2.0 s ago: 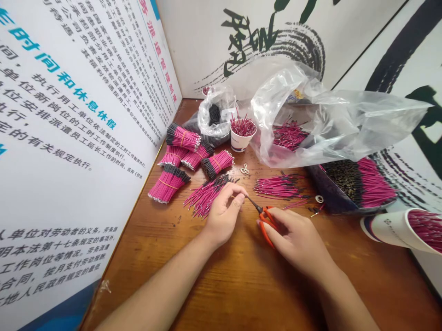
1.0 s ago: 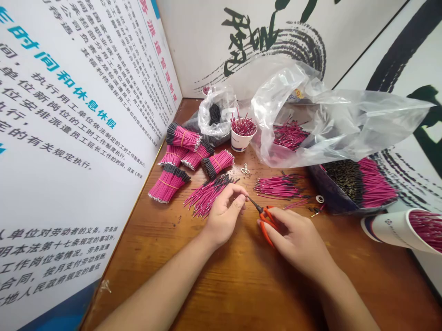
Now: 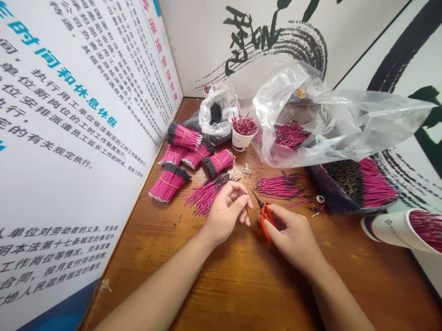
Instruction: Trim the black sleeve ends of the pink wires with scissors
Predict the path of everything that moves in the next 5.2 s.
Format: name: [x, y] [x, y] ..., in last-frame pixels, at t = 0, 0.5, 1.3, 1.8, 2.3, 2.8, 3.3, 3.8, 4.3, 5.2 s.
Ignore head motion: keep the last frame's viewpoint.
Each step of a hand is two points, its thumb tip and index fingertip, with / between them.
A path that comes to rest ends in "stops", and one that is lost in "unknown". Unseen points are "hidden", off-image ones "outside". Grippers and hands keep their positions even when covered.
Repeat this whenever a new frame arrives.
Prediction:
orange-handled scissors: [264, 214] [267, 213] [274, 212] [272, 215] [272, 213] [272, 213] [276, 217] [276, 217] [293, 201] [292, 197]
pink wire with black sleeve: [247, 206] [247, 201] [249, 197] [249, 196] [249, 196] [249, 196] [262, 213] [262, 213] [284, 199] hidden
left hand: [252, 195]/[245, 196] [253, 196]/[247, 197] [252, 196]/[249, 199] [252, 197]/[248, 198] [251, 197]/[248, 198] [251, 197]/[249, 198] [264, 213]/[261, 214] [264, 213]/[262, 214] [260, 208]/[256, 206] [256, 219]/[262, 222]
right hand: [262, 219]/[263, 226] [266, 219]/[267, 224] [272, 218]/[272, 214] [273, 219]/[272, 217] [272, 219]/[272, 217] [272, 219]/[272, 217] [265, 215]/[276, 227] [264, 215]/[276, 227] [284, 203]/[286, 206] [292, 204]/[291, 203]

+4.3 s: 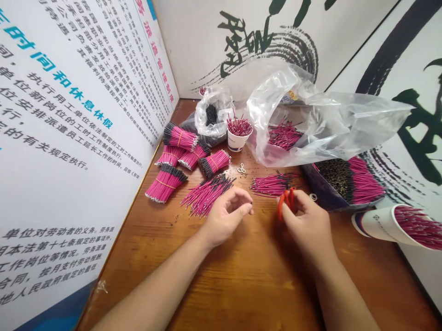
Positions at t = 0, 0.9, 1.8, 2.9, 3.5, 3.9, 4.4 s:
orange-handled scissors: [286, 200] [286, 196] [282, 199] [269, 209] [270, 212] [261, 209] [260, 212]
pink wire with black sleeve: hidden hidden hidden [262, 215] [262, 213] [246, 199] [240, 193]
left hand: [254, 206]/[250, 205] [251, 218]/[257, 220] [252, 223]/[260, 228] [257, 220]/[262, 217] [256, 214]/[258, 216] [247, 199]/[252, 202] [238, 192]/[244, 196]
right hand: [278, 201]/[280, 204] [286, 202]/[285, 201] [284, 204]/[278, 198] [269, 214]/[267, 211] [268, 216]/[265, 216] [261, 214]/[258, 213] [257, 218]/[256, 218]

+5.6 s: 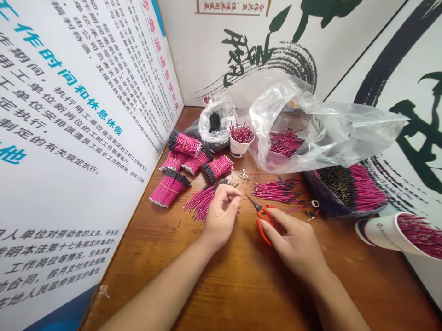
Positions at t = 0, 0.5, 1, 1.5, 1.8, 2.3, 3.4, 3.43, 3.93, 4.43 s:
pink wire with black sleeve: [240, 195] [241, 196] [242, 196] [241, 195] [241, 195] [240, 196] [241, 196] [241, 196] [241, 196] [252, 207]
left hand: [240, 197]/[241, 197] [241, 197]/[241, 198] [240, 197]/[243, 198] [240, 197]/[244, 199] [240, 196]/[244, 200] [240, 197]/[244, 200] [241, 195]/[245, 201] [241, 195]/[245, 201] [239, 196]/[245, 201] [249, 207]/[255, 211]

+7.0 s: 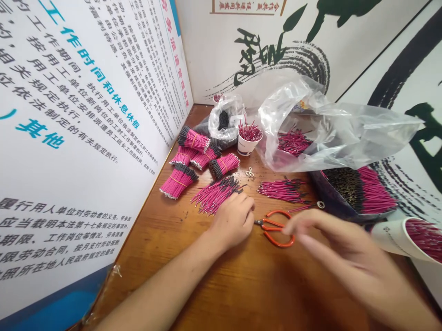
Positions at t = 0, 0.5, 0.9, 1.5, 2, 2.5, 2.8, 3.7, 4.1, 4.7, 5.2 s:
orange-handled scissors: [274, 227] [273, 224] [289, 201] [288, 198] [277, 212] [274, 216] [281, 215] [276, 223] [281, 220] [270, 219] [269, 219]
pink wire with black sleeve: hidden hidden hidden hidden [265, 212] [260, 206] [260, 203] [265, 214] [266, 208] [253, 198] [253, 197]
left hand: [250, 211]/[254, 215] [250, 206]/[256, 211] [251, 209]/[258, 214] [251, 210]/[258, 216] [261, 212]/[258, 214] [251, 200]/[251, 207] [246, 194]/[247, 201] [261, 218]/[268, 221] [260, 209]/[262, 212] [252, 197]/[254, 202] [253, 197]/[255, 201]
right hand: [289, 236]/[284, 235] [282, 228]/[278, 223] [292, 204]/[289, 203] [289, 202]/[288, 201] [280, 211]/[276, 210] [277, 216]/[272, 218] [276, 214]/[282, 223] [265, 218]/[274, 231] [269, 216]/[275, 226] [268, 222]/[270, 225] [265, 224]/[268, 229]

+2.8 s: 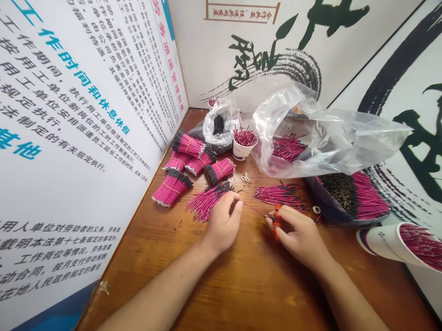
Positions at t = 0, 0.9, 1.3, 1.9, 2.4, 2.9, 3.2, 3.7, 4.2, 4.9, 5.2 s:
orange-handled scissors: [276, 222] [272, 231] [276, 227] [266, 227] stops
pink wire with black sleeve: [255, 210] [260, 222] [261, 216] [248, 205] stops
left hand: [241, 201]/[242, 209] [256, 226]/[263, 229] [255, 216]/[257, 220] [247, 205]/[249, 210] stops
right hand: [271, 221]/[277, 230] [260, 225]/[270, 239] [264, 223]/[271, 233] [264, 230]/[266, 232] [260, 232]/[264, 237] stops

